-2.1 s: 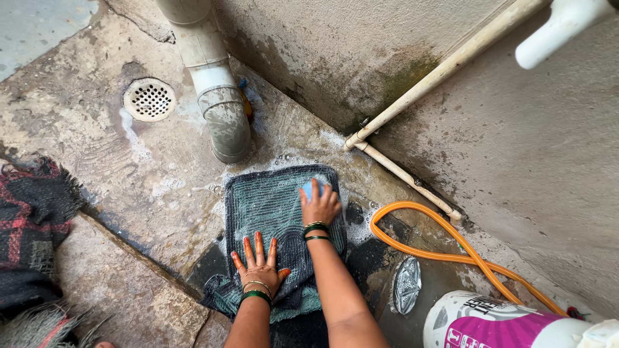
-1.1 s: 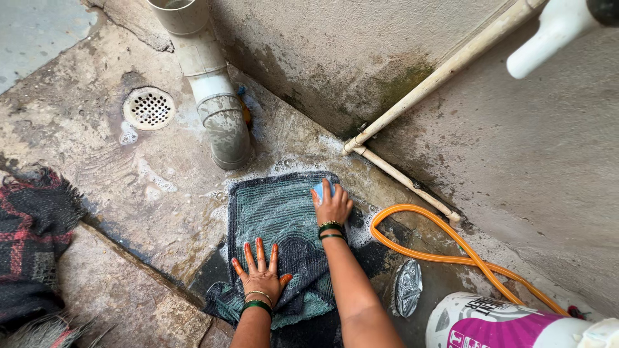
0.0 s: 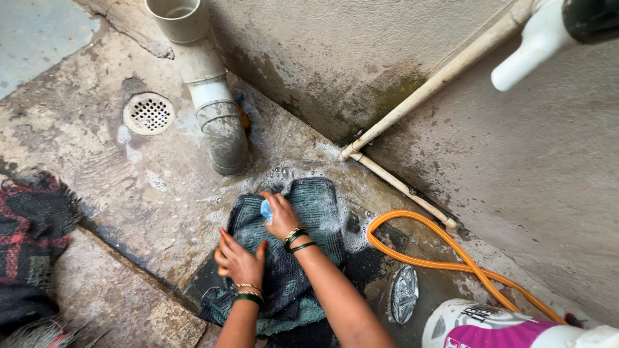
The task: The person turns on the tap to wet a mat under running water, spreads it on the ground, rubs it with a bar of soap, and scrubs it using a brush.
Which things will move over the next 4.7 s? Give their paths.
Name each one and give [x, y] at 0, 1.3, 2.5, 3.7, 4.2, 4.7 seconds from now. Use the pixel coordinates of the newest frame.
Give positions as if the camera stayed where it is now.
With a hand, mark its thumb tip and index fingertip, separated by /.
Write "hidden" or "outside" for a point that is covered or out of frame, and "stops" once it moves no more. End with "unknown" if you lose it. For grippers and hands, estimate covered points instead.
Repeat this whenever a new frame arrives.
teal and navy mat: [279, 251] [293, 173] [287, 230] [288, 245] [275, 250] [275, 250]
blue soap bar: [267, 209] [456, 165] [329, 192] [295, 205] [335, 194] [319, 177]
left hand: [261, 241]/[218, 230] [253, 208]/[259, 200] [289, 300]/[280, 298] [246, 239]/[256, 221] [273, 265]/[258, 232] [289, 269]/[263, 231]
right hand: [271, 218]/[262, 192] [431, 156]/[448, 142] [310, 197]/[319, 182] [280, 217]/[287, 202] [319, 195]/[332, 186] [305, 186]/[313, 173]

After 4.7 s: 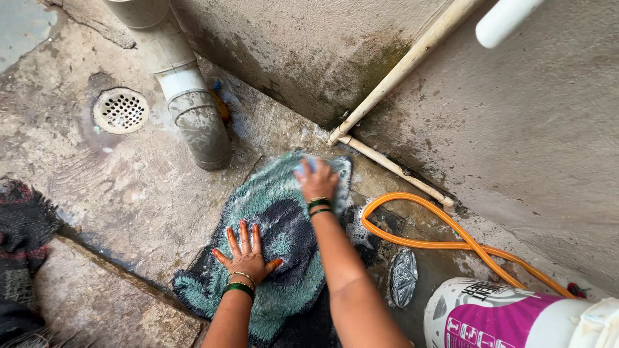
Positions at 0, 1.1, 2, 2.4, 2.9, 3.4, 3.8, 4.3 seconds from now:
teal and navy mat: [269, 244] [272, 244] [269, 238] [271, 243] [264, 243] [269, 239] [263, 236] [250, 180]
blue soap bar: [308, 167] [325, 215] [364, 215] stops
gray oval scrub brush: [402, 277] [402, 277] [402, 268] [348, 264] [320, 198] [331, 202] [333, 193] [368, 156]
left hand: [283, 262]/[255, 225] [284, 261]/[256, 224] [278, 259]/[252, 223] [280, 259]/[255, 225] [302, 274]/[304, 265] [305, 278]/[306, 268] [293, 263]/[291, 259] [213, 176]/[214, 157]
right hand: [297, 176]/[305, 163] [312, 220]/[320, 201] [384, 255]/[408, 247] [341, 265]/[353, 239] [308, 209]/[326, 185] [320, 212]/[340, 191] [323, 185]/[333, 180] [370, 150]/[356, 140]

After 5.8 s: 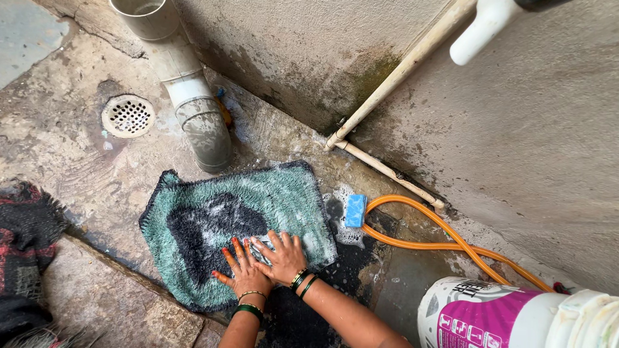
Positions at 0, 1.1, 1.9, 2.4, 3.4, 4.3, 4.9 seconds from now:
gray oval scrub brush: [271, 248] [294, 220] [281, 236] [290, 222] [294, 220] [310, 179] [286, 209]
left hand: [269, 266]/[246, 240] [290, 285]/[287, 259] [278, 267]/[254, 241] [285, 258]/[267, 227] [284, 265]/[280, 261] [283, 274]/[280, 270] [290, 285]/[283, 270]
right hand: [258, 262]/[255, 237] [287, 229]/[280, 213] [276, 239]/[267, 225] [284, 230]/[279, 210] [295, 227]/[278, 216] [306, 193]/[298, 176] [292, 209]/[280, 196]

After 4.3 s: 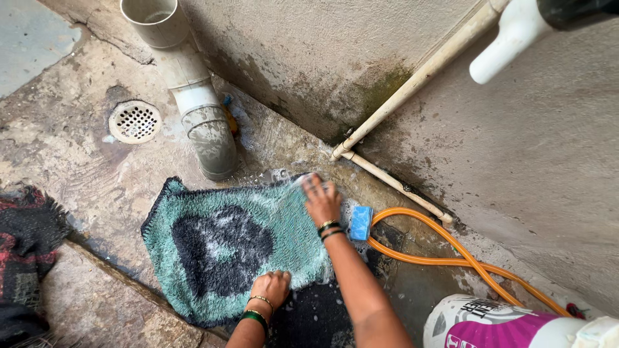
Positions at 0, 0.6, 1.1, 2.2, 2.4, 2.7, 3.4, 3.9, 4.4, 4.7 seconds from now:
gray oval scrub brush: [314, 189] [289, 218] [280, 240] [303, 192] [299, 211] [284, 239] [314, 210] [277, 239] [297, 204] [260, 238]
left hand: [284, 284]/[281, 280] [291, 296]/[284, 280] stops
right hand: [309, 202]/[302, 185] [295, 218]/[284, 205] [281, 239]/[266, 226] [291, 211]/[282, 194] [297, 219]/[286, 206] [290, 230]/[276, 222] [304, 223]/[296, 212] [280, 232]/[267, 226] [294, 210]/[282, 199] [260, 230]/[246, 226]

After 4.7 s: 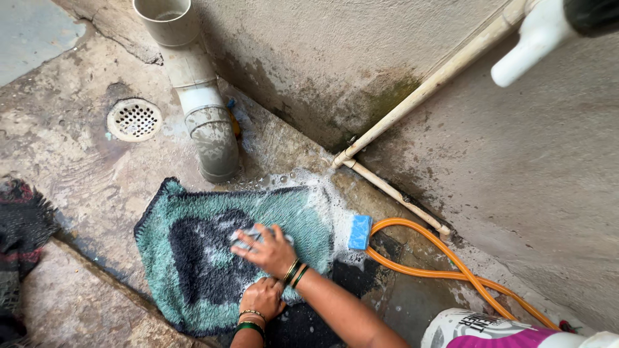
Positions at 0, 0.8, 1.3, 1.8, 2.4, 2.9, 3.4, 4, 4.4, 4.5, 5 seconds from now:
gray oval scrub brush: [259, 239] [272, 247] [263, 244] [281, 217] [316, 199] [272, 226] [254, 245] [322, 194] [292, 216] [323, 194] [327, 195]
right hand: [259, 231]/[246, 227] [276, 234]/[264, 228] [258, 248]/[242, 245] [288, 219]/[272, 211] [301, 206]/[297, 199] [274, 234]/[262, 229] [255, 246]/[239, 244] [313, 205]/[308, 190] [295, 223]/[280, 213] [312, 209]/[303, 193] [307, 206]/[305, 188]

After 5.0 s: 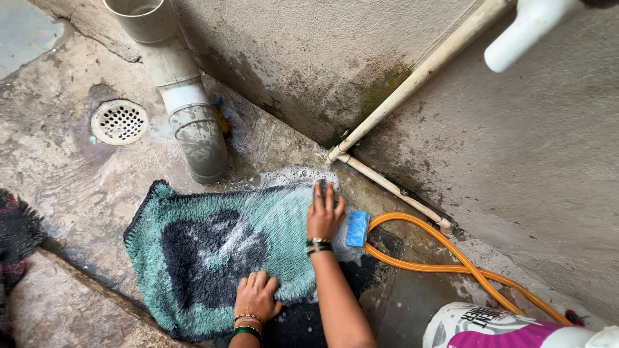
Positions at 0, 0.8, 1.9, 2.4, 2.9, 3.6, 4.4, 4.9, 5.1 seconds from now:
gray oval scrub brush: [324, 194] [316, 189] [313, 196] [338, 197] [307, 198] [315, 195] [285, 216] [305, 196] [283, 214]
right hand: [305, 205]/[301, 188] [295, 202]/[287, 187] [309, 209]/[299, 195] [322, 208]/[323, 188] [293, 217]/[287, 204] [304, 209]/[292, 196] [294, 217]/[277, 206] [303, 209]/[292, 195] [285, 219]/[281, 204]

